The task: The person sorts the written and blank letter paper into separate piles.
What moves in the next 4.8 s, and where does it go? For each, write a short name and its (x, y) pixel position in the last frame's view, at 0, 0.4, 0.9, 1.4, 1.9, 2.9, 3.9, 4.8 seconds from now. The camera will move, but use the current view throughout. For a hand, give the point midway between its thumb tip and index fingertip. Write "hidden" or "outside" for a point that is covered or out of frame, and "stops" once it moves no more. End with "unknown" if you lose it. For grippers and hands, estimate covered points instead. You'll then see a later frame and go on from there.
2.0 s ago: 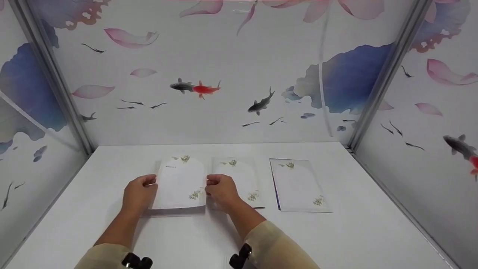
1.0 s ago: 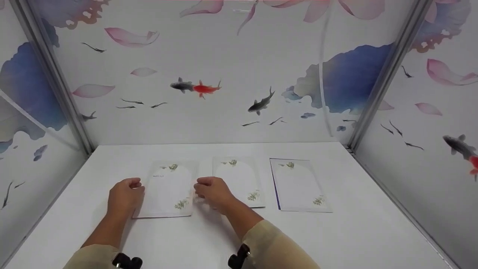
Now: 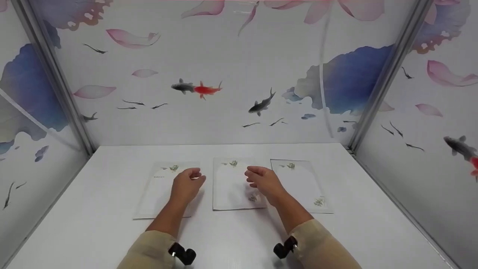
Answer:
blank white floral letter paper: (237, 183) (237, 183) (237, 183) (237, 183) (237, 183) (238, 181) (239, 180) (244, 174)
left hand: (207, 173) (221, 173) (230, 181) (236, 195) (235, 195) (230, 195) (220, 183) (225, 179)
right hand: (250, 171) (259, 171) (255, 177) (249, 195) (249, 196) (253, 194) (264, 183) (272, 179)

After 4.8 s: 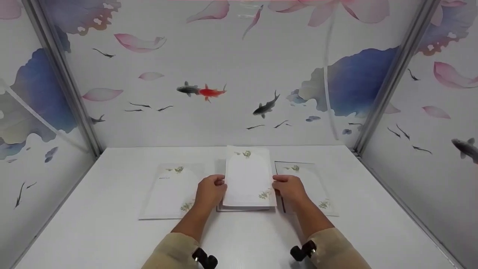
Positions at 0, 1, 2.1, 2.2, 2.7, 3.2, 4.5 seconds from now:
blank white floral letter paper: (249, 176) (298, 183) (308, 185) stops
left hand: (229, 180) (276, 185) (274, 183) (267, 181) (236, 173) (225, 173) (238, 195)
right hand: (276, 181) (323, 186) (320, 181) (313, 179) (281, 176) (265, 175) (255, 198)

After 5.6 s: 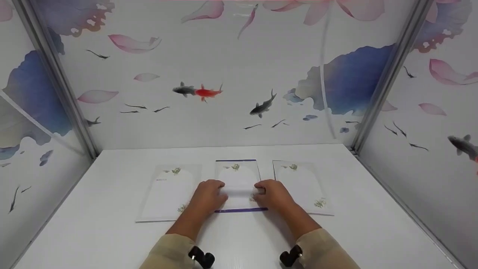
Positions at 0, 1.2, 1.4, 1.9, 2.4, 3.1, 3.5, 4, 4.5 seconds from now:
blank white floral letter paper: (239, 185) (240, 184) (241, 184) (253, 179) (282, 184) (302, 189) stops
left hand: (229, 189) (220, 184) (221, 183) (234, 178) (261, 180) (282, 187) (282, 189) (275, 184) (246, 178)
right hand: (257, 192) (266, 185) (267, 185) (280, 180) (307, 182) (329, 188) (331, 191) (323, 184) (295, 178)

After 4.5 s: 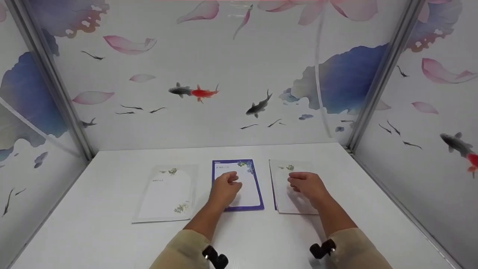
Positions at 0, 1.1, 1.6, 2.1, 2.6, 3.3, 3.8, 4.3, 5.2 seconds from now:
blue-bordered written letter paper: (237, 185) (237, 185) (237, 185) (237, 185) (236, 184) (236, 184) (236, 186) (237, 185) (210, 179)
left hand: (243, 178) (230, 187) (234, 196) (233, 197) (232, 194) (228, 192) (221, 185) (219, 186) (190, 184)
right hand: (292, 177) (253, 184) (250, 198) (251, 198) (251, 195) (253, 193) (259, 186) (264, 186) (239, 183)

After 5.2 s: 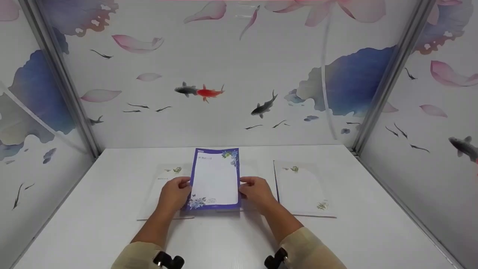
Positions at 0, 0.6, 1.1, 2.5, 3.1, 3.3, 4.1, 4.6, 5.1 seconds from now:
blue-bordered written letter paper: (214, 179) (179, 187) (173, 193) stops
blank white floral letter paper: (249, 171) (249, 171) (249, 171) (249, 171) (249, 171) (249, 171) (236, 184) stops
left hand: (194, 183) (158, 191) (150, 194) (227, 176) (235, 190) (236, 195) (234, 196) (231, 192) (227, 187)
right hand: (243, 183) (209, 189) (202, 194) (261, 178) (253, 187) (253, 194) (254, 196) (258, 192) (261, 188)

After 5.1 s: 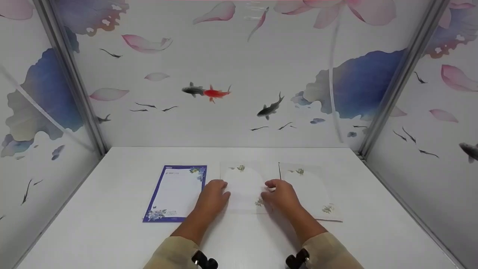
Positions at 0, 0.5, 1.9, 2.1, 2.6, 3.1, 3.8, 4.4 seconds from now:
blank white floral letter paper: (246, 188) (245, 189) (263, 185) (274, 184) (301, 189) (311, 191) stops
left hand: (232, 187) (228, 188) (243, 181) (254, 182) (281, 188) (289, 194) (276, 185) (237, 175)
right hand: (266, 190) (271, 189) (289, 182) (300, 184) (329, 190) (338, 194) (320, 184) (282, 174)

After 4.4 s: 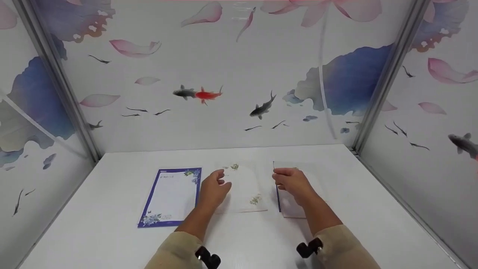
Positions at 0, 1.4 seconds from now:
left hand: (231, 176) (236, 199)
right hand: (276, 173) (254, 198)

